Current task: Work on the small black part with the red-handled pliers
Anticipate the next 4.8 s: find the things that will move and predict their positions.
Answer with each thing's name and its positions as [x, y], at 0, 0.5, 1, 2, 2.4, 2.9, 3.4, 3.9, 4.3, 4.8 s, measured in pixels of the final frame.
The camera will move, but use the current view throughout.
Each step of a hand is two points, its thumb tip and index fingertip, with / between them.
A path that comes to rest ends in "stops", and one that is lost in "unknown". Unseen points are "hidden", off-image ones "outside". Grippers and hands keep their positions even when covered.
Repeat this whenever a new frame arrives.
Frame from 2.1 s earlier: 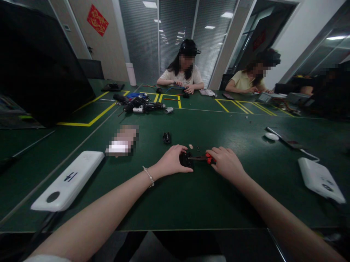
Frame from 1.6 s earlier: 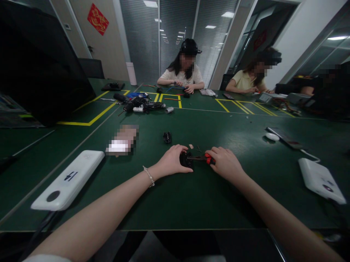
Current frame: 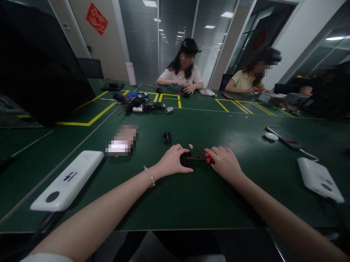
red-handled pliers: [206, 157] [206, 157] [207, 157] [214, 151] [216, 153] [215, 152] [212, 150] [210, 153] [204, 159] [205, 159]
right hand: [212, 161]/[205, 150] [212, 161]/[205, 151] [212, 160]/[206, 150] [217, 155]/[213, 148] [220, 156]/[216, 151] [219, 155]/[215, 148] [211, 154]/[209, 147] [212, 157]/[210, 152] [208, 163]/[204, 157] [208, 163]/[204, 156]

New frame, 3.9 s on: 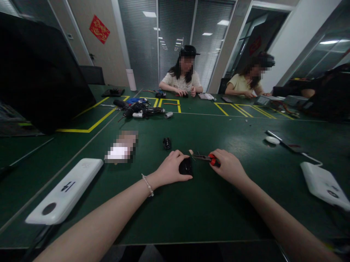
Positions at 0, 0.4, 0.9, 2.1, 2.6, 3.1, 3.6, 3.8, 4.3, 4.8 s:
red-handled pliers: [211, 159] [205, 165] stops
right hand: [213, 163]/[211, 158] [209, 169]/[204, 163] stops

